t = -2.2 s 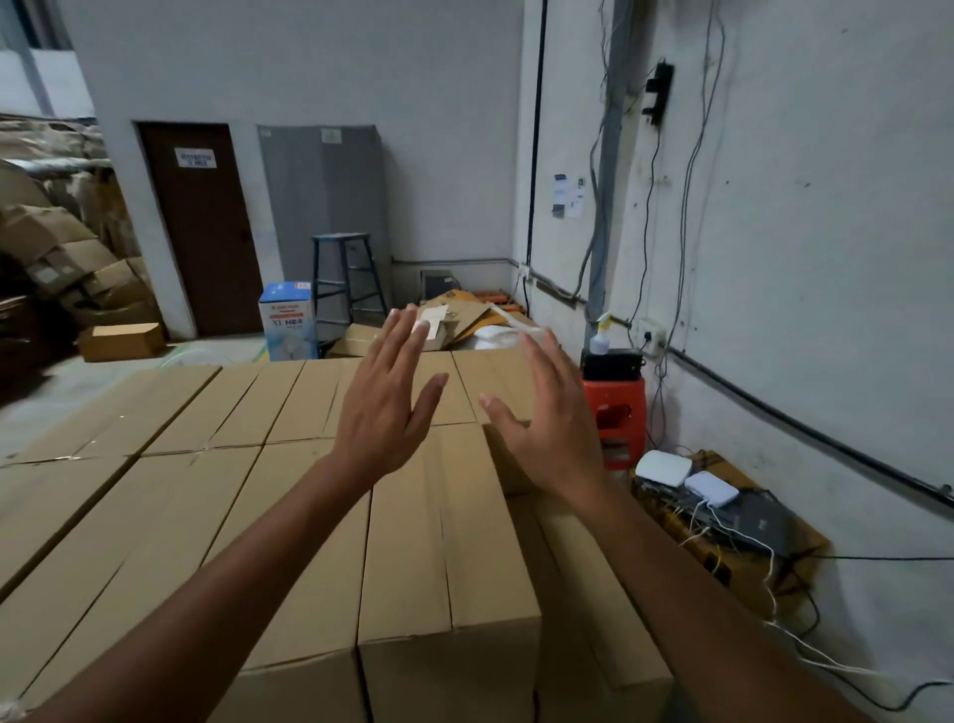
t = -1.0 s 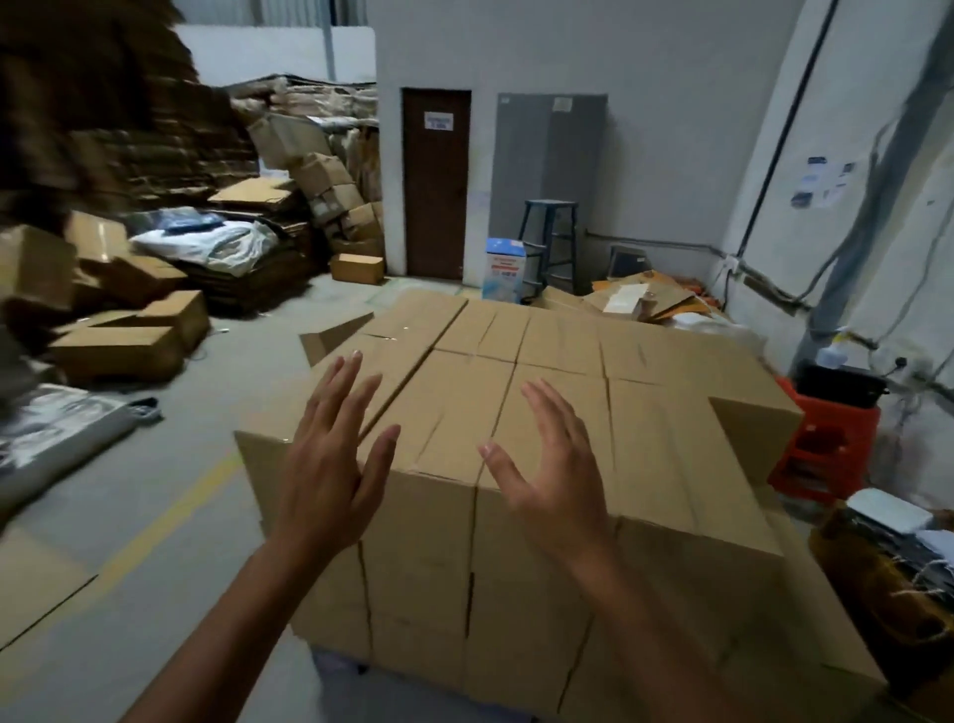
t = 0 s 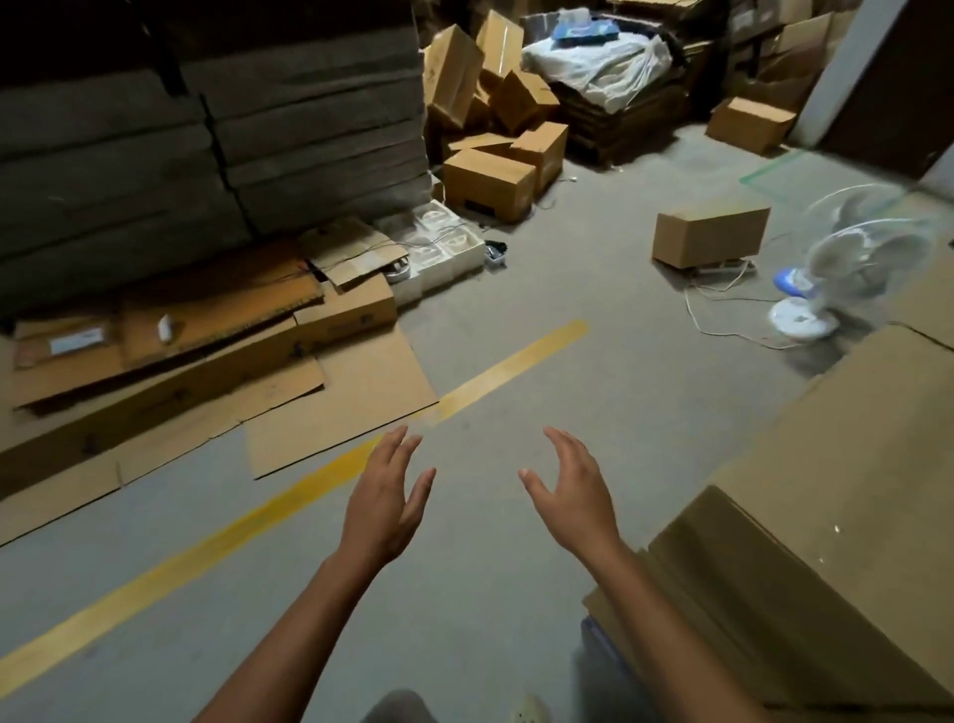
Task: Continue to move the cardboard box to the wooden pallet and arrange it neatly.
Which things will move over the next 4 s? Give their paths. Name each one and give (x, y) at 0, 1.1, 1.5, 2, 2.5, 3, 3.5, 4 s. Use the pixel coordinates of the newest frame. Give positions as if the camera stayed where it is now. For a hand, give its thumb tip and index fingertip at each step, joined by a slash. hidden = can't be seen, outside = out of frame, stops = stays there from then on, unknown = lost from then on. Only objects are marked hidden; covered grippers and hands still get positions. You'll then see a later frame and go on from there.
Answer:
long brown taped cardboard box: (711, 234) (711, 234) (711, 234) (711, 234) (711, 234) (711, 234) (711, 225) (716, 189)
left hand: (431, 468)/(419, 442) (521, 177)/(520, 180) (590, 127)/(588, 130) (649, 85)/(649, 87) (696, 104)/(693, 108) (690, 160)/(687, 169) (672, 205)/(673, 210) (717, 136)/(718, 147)
right hand: (524, 466)/(548, 427) (562, 202)/(582, 196) (623, 155)/(641, 150) (678, 109)/(694, 108) (723, 128)/(729, 136) (715, 183)/(717, 193) (689, 215)/(691, 227) (746, 146)/(751, 165)

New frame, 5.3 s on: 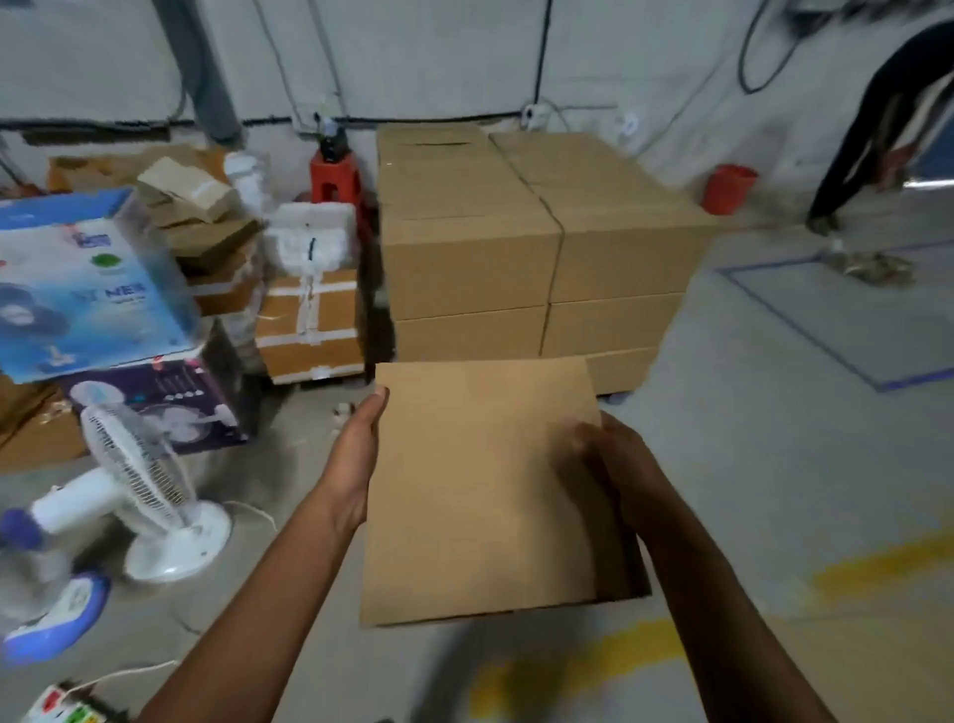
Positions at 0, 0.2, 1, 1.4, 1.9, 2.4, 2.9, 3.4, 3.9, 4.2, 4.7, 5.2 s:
long brown taped cardboard box: (495, 489) (600, 479) (823, 392) (893, 357) (868, 303) (823, 249) (765, 209) (701, 173) (633, 131) (597, 123) (567, 138) (543, 155)
left hand: (388, 393)/(421, 400) (535, 348)/(568, 369) (823, 257)/(807, 301) (868, 268)/(868, 266) (845, 231)/(865, 229) (801, 187)/(813, 187) (772, 156)/(774, 157) (720, 128)/(718, 124) (670, 90)/(652, 92) (650, 90)/(632, 90) (623, 103)/(613, 100) (601, 121)/(595, 118)
right hand: (570, 425)/(559, 423) (703, 424)/(695, 415) outside/(932, 345) outside (953, 224)/(936, 242) (877, 175)/(874, 184) (817, 146)/(811, 156) (747, 120)/(740, 127) (683, 88)/(676, 94) (648, 90)/(642, 91) (612, 100)/(602, 104) (583, 123)/(574, 124)

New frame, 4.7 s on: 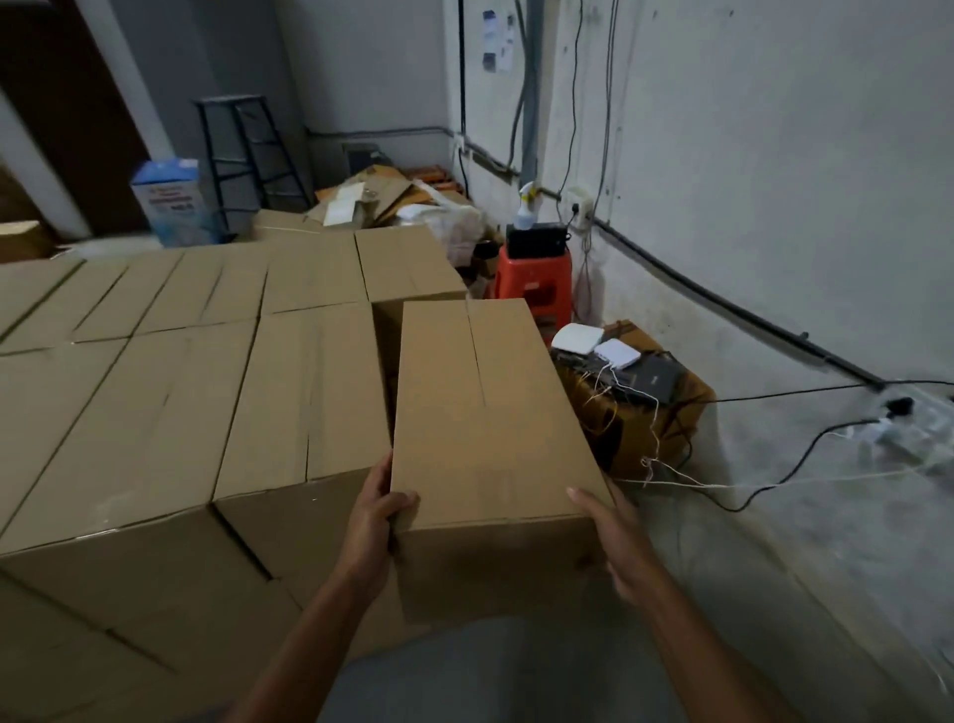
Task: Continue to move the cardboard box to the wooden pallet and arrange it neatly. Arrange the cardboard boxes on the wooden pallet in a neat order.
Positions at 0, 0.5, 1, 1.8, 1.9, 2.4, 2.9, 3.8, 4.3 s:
long brown taped cardboard box: (492, 444) (463, 405) (455, 382) (451, 377) (450, 375) (456, 372) (458, 369) (446, 383) (448, 384)
left hand: (416, 498)/(410, 452) (434, 475)/(421, 448) (421, 489)/(399, 447) (405, 484)/(392, 425) (404, 484)/(392, 424) (426, 452)/(401, 418) (513, 384)/(503, 363) (522, 371)/(513, 365) (526, 370)/(518, 359)
right hand: (567, 490)/(578, 470) (534, 460)/(542, 441) (508, 421)/(526, 398) (454, 469)/(441, 407) (453, 469)/(440, 408) (446, 448)/(445, 410) (547, 402)/(543, 419) (526, 485)/(524, 482) (532, 485)/(521, 490)

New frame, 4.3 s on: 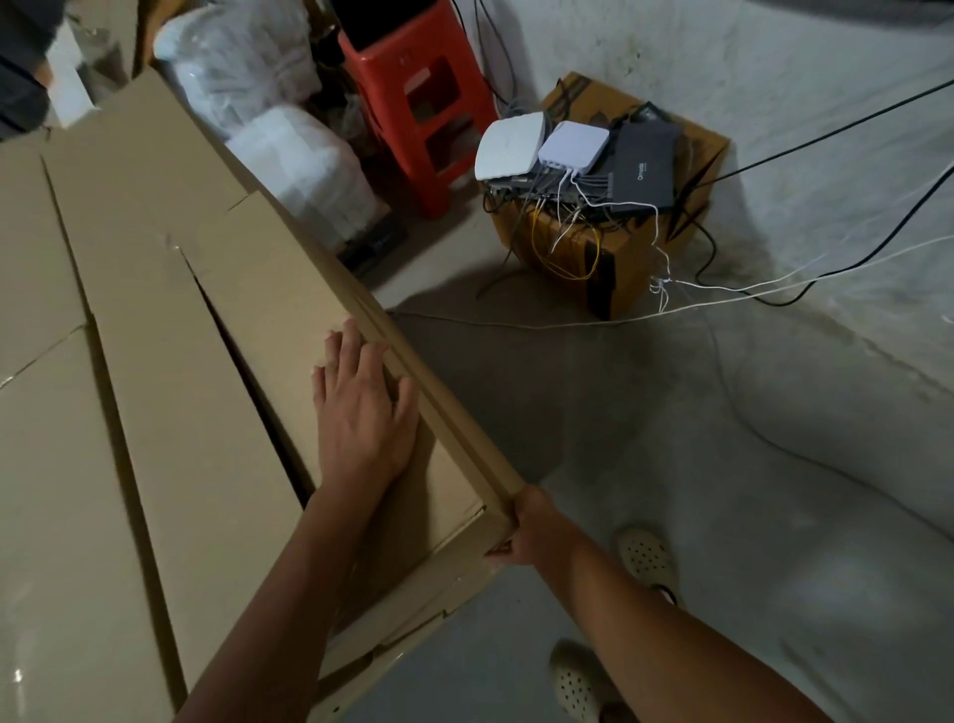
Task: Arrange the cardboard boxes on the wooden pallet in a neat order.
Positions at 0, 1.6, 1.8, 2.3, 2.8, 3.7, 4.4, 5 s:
long brown taped cardboard box: (280, 455) (271, 435) (273, 449) (287, 439) (292, 442) (255, 338) (271, 310) (198, 329)
left hand: (400, 375)/(385, 341) (323, 443)/(289, 423) (256, 513)/(211, 506) (232, 507)/(200, 525) (293, 457)/(254, 421) (265, 192)/(251, 169) (248, 205)/(254, 192) (244, 187)/(228, 175)
right hand: (512, 499)/(500, 507) (485, 489)/(480, 489) (476, 473)/(468, 497) (491, 478)/(472, 498) (455, 444)/(450, 463) (362, 282)/(360, 296) (317, 244)/(331, 276) (307, 251)/(300, 264)

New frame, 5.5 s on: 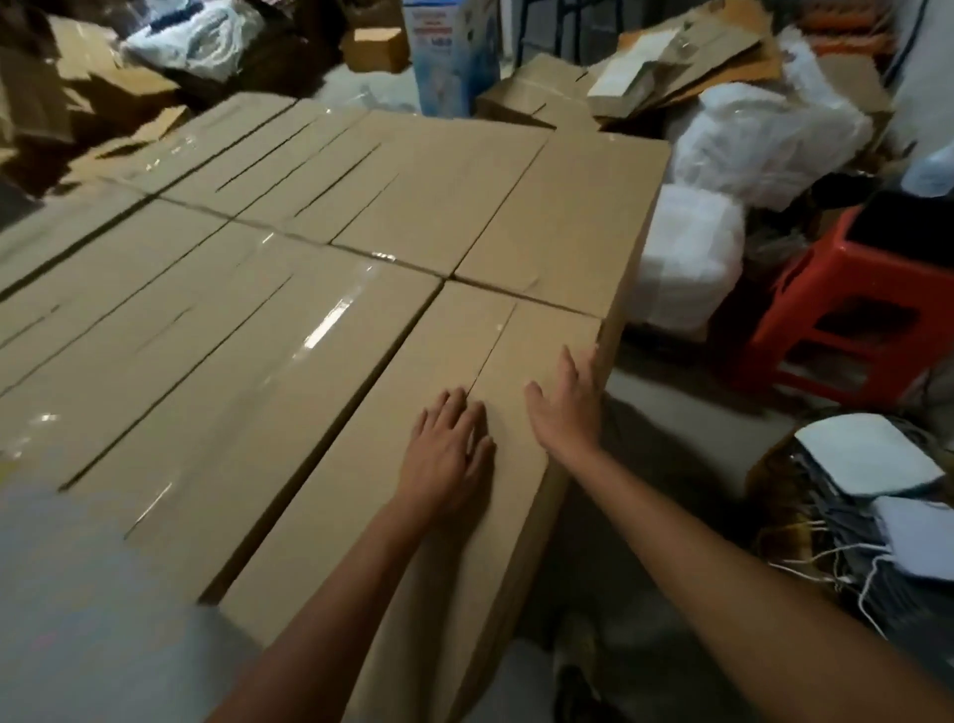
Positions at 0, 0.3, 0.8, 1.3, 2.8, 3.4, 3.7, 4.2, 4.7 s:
long brown taped cardboard box: (432, 462) (443, 478) (442, 475) (443, 476) (432, 437) (412, 493) (457, 469) (462, 433) (462, 433)
left hand: (490, 436)/(477, 398) (315, 598)/(274, 568) (258, 631)/(323, 595) (328, 665)/(365, 639) (558, 312)/(541, 292) (504, 361)/(480, 333) (311, 505)/(280, 487) (166, 588)/(215, 557) (176, 585)/(199, 565)
right hand: (528, 380)/(566, 346) (446, 494)/(469, 443) (430, 522)/(454, 463) (346, 574)/(362, 493) (581, 304)/(598, 274) (535, 325)/(542, 296) (410, 389)/(410, 348) (300, 505)/(284, 459) (308, 500)/(290, 459)

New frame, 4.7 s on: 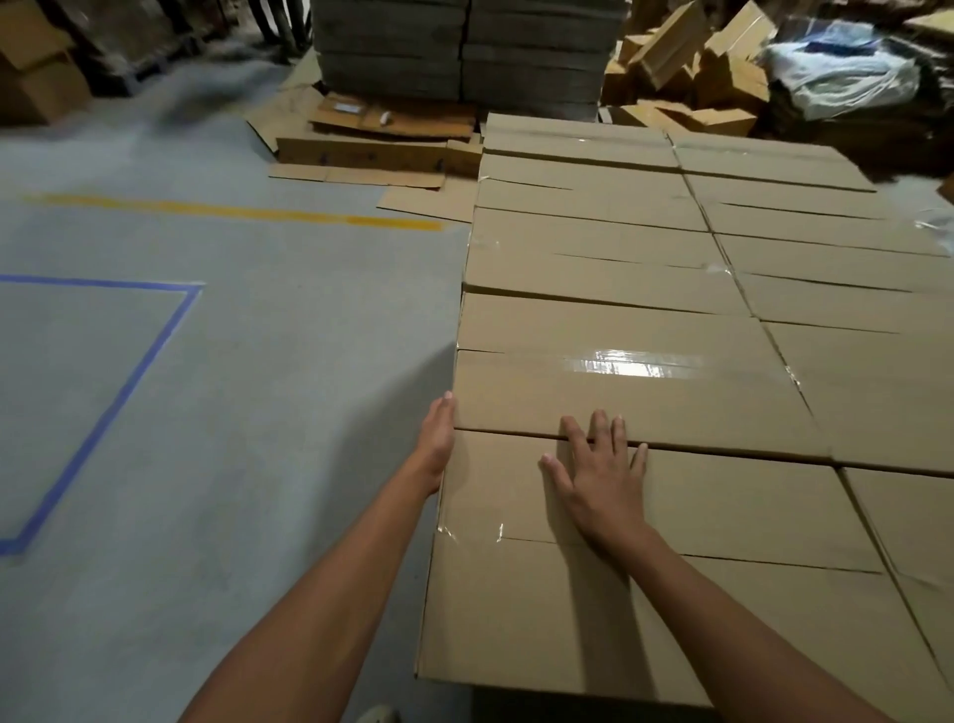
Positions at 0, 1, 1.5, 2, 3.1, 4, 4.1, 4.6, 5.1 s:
left hand: (450, 396)/(465, 400) (421, 376)/(436, 387) (428, 297)/(442, 312) (469, 245)/(481, 269) (464, 214)/(467, 231) (484, 193)/(488, 230) (480, 189)/(484, 221) (461, 138)/(465, 162) (497, 142)/(494, 175)
right hand: (548, 454)/(567, 418) (494, 452)/(530, 419) (482, 355)/(520, 336) (487, 299)/(523, 293) (488, 253)/(526, 251) (503, 213)/(535, 221) (499, 210)/(532, 215) (472, 169)/(502, 173) (491, 158)/(517, 164)

